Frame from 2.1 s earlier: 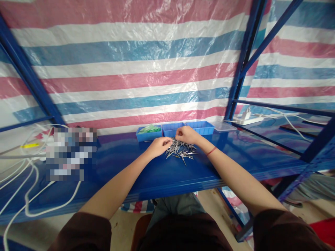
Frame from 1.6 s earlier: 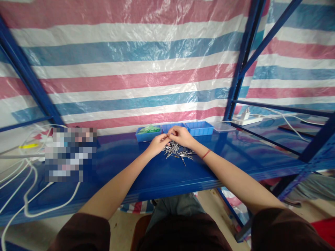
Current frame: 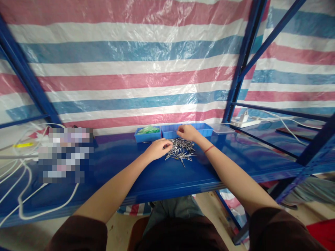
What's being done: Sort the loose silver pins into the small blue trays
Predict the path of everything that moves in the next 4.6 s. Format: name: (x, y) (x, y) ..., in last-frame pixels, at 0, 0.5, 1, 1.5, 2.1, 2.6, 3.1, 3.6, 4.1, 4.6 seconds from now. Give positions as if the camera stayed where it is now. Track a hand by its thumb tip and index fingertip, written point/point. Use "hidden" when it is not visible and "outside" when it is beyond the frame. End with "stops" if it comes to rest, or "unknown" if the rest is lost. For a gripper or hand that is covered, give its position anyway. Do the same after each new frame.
silver pin: hidden hidden hidden (175, 139) (169, 140) (168, 141) (170, 140) (170, 139) (176, 131) hidden
left hand: (172, 147)/(174, 146) (172, 148)/(174, 147) (172, 148)/(173, 148) (172, 145)/(173, 142) (171, 142)/(171, 143) (171, 144)/(170, 145) (170, 142)/(169, 141) (171, 141)/(169, 139) (169, 144)/(171, 142) (168, 145)/(169, 146)
right hand: (178, 133)/(178, 134) (180, 144)/(180, 145) (181, 145)/(179, 146) (178, 141)/(176, 142) (171, 142)/(170, 140) (171, 144)/(169, 143) (173, 141)/(170, 141) (171, 141)/(170, 143) (176, 130)/(178, 131) (178, 141)/(172, 142)

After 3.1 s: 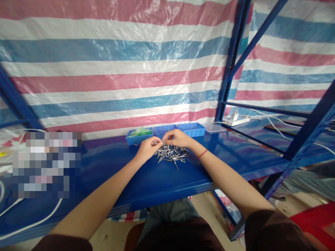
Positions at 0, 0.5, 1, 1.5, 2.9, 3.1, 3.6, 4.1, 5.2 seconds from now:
silver pin: (163, 142) (162, 141) (169, 132) hidden hidden hidden hidden hidden hidden
left hand: (162, 143)/(161, 143) (163, 143)/(162, 141) (162, 146)/(163, 144) (160, 147)/(162, 148) (161, 148)/(162, 149) (161, 148)/(162, 150) (161, 149)/(162, 150) (161, 149)/(163, 150) (161, 140)/(159, 140)
right hand: (165, 142)/(162, 143) (163, 143)/(162, 145) (169, 131)/(171, 132) (171, 142)/(165, 144) (169, 142)/(166, 144) (170, 143)/(167, 145) (170, 143)/(166, 145) (171, 142)/(167, 144) (159, 138)/(160, 137)

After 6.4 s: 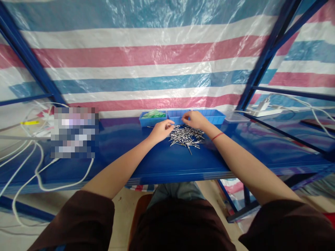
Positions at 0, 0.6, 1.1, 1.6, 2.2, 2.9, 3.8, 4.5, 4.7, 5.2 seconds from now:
silver pin: hidden hidden (180, 126) (173, 123) (173, 123) (183, 110) hidden hidden hidden hidden
silver pin: hidden hidden hidden hidden hidden hidden (177, 127) (174, 121) stops
left hand: (174, 127)/(174, 125) (174, 130)/(176, 129) (174, 131)/(176, 129) (176, 126)/(175, 128) (175, 126)/(175, 127) (171, 122)/(171, 120) (173, 128)/(174, 127) (174, 121)/(173, 121) (174, 121)/(173, 121) (172, 119)/(173, 118)
right hand: (184, 119)/(183, 120) (183, 130)/(181, 130) (184, 128)/(181, 129) (175, 123)/(173, 123) (175, 122)/(174, 124) (184, 111)/(183, 114) (180, 128)/(177, 129) (174, 124)/(174, 124) (173, 122)/(174, 122) (174, 120)/(175, 121)

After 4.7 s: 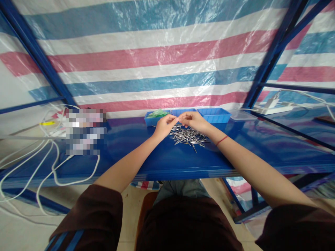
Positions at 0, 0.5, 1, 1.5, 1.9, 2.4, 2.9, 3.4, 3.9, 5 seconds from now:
silver pin: (178, 119) (178, 118) (185, 111) hidden hidden hidden hidden hidden hidden hidden
silver pin: hidden hidden hidden hidden hidden (177, 140) (178, 123) (181, 121) (179, 121) (189, 114)
right hand: (178, 121)/(178, 121) (178, 119)/(179, 120) (186, 112)/(185, 111) (187, 123)/(183, 124) (181, 141)/(176, 142) (182, 139)/(179, 142) (182, 127)/(180, 130) (181, 123)/(180, 124) (178, 122)/(179, 126) (190, 116)/(188, 116)

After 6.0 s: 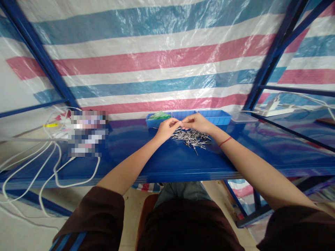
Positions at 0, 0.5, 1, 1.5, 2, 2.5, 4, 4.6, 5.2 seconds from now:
silver pin: (181, 123) (180, 121) (181, 118) (193, 117) hidden hidden hidden hidden hidden
silver pin: hidden hidden hidden hidden hidden (198, 125) (182, 117) (180, 119) (177, 118)
left hand: (180, 123)/(180, 124) (178, 120)/(178, 121) (178, 121)/(179, 122) (179, 124)/(180, 123) (179, 126)/(181, 126) (180, 127)/(181, 128) (181, 122)/(181, 120) (179, 119)/(179, 117) (176, 116)/(177, 121)
right hand: (181, 125)/(181, 127) (180, 123)/(180, 124) (183, 117)/(186, 120) (193, 118)/(192, 120) (203, 126)/(197, 128) (202, 127)/(199, 128) (183, 121)/(182, 118) (178, 119)/(178, 124) (179, 117)/(178, 117)

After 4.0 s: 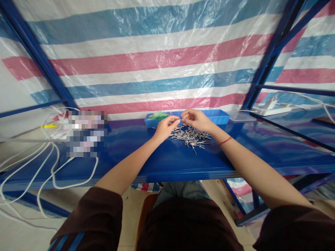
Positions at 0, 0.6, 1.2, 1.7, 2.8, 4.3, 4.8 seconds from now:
silver pin: (181, 117) (179, 118) (176, 117) (188, 111) hidden hidden hidden
left hand: (180, 122)/(180, 119) (178, 118)/(178, 117) (174, 116)/(176, 120) (176, 118)/(178, 120) (189, 143)/(191, 141) (186, 140)/(188, 139) (186, 140)/(188, 139)
right hand: (182, 121)/(181, 118) (177, 118)/(177, 124) (178, 117)/(177, 117) (190, 115)/(186, 113) (192, 136)/(188, 137) stops

